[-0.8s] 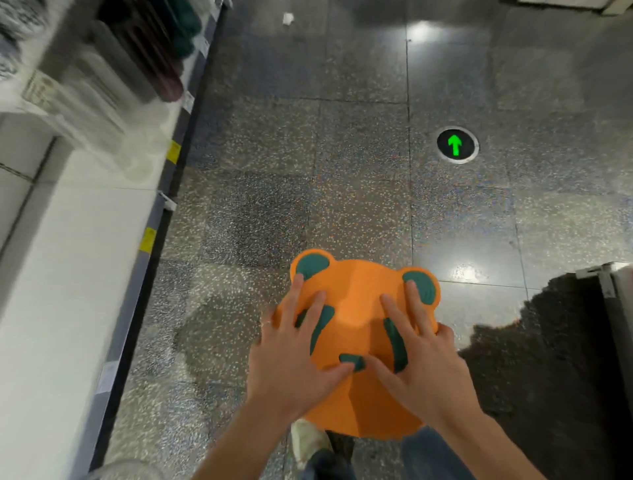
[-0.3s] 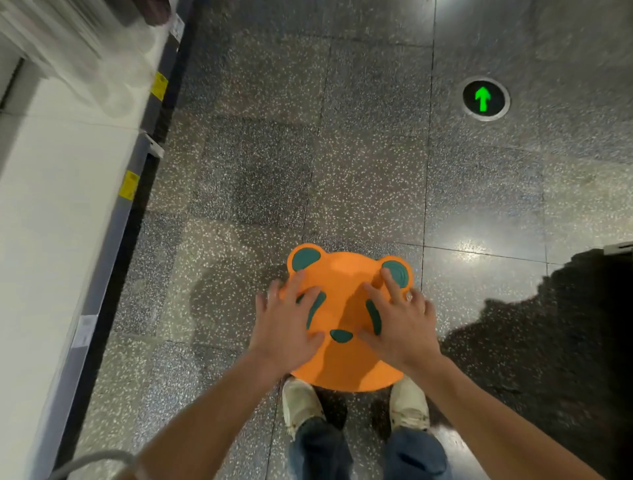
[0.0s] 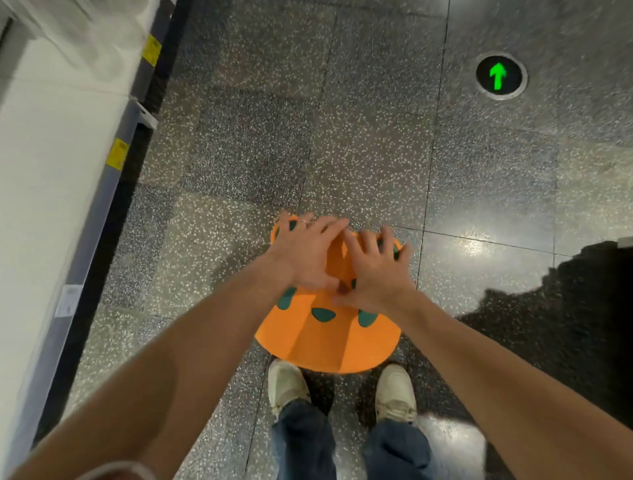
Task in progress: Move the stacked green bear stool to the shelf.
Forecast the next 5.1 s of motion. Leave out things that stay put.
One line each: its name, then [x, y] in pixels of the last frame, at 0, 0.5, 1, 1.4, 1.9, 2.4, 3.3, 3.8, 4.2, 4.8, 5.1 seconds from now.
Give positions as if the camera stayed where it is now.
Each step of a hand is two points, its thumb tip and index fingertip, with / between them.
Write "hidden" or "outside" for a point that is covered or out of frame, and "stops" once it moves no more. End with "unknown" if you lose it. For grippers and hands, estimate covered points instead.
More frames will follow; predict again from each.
stacked green bear stool with orange seat and yellow legs: [333, 300] [321, 379] [296, 425] [299, 429] [297, 437] [294, 422] [192, 458] outside outside outside outside
left hand: [342, 285]/[343, 215] [328, 300]/[325, 302] [315, 373]/[286, 308] [292, 371]/[263, 309] [293, 390]/[263, 332] [305, 386]/[268, 333] [211, 398]/[157, 368] outside outside outside outside
right hand: [328, 296]/[345, 227] [363, 315]/[367, 287] [319, 383]/[352, 339] [317, 364]/[366, 332] [311, 366]/[355, 331] [314, 374]/[347, 341] [228, 389]/[261, 317] outside outside outside outside

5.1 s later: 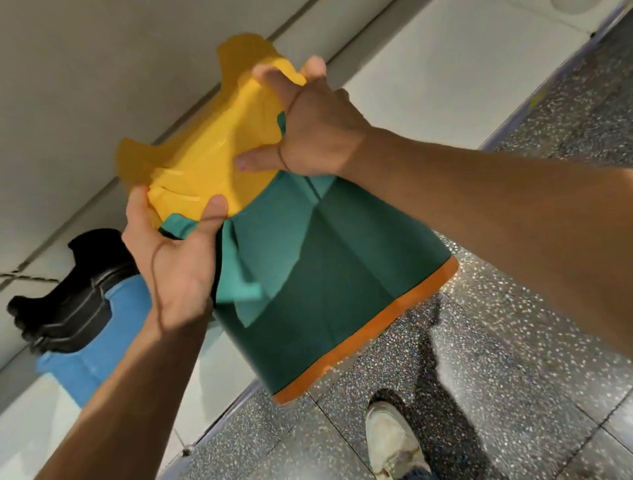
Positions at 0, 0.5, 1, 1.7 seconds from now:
stacked green bear stool with orange seat and yellow legs: [282, 220] [269, 207] [243, 169] [233, 171]
left hand: [219, 200]/[162, 180] [262, 232]/[217, 202] [282, 236]/[244, 211] [345, 397]/[305, 338]
right hand: [239, 165]/[262, 69] [298, 245]/[297, 174] [295, 215]/[305, 155] [363, 323]/[347, 240]

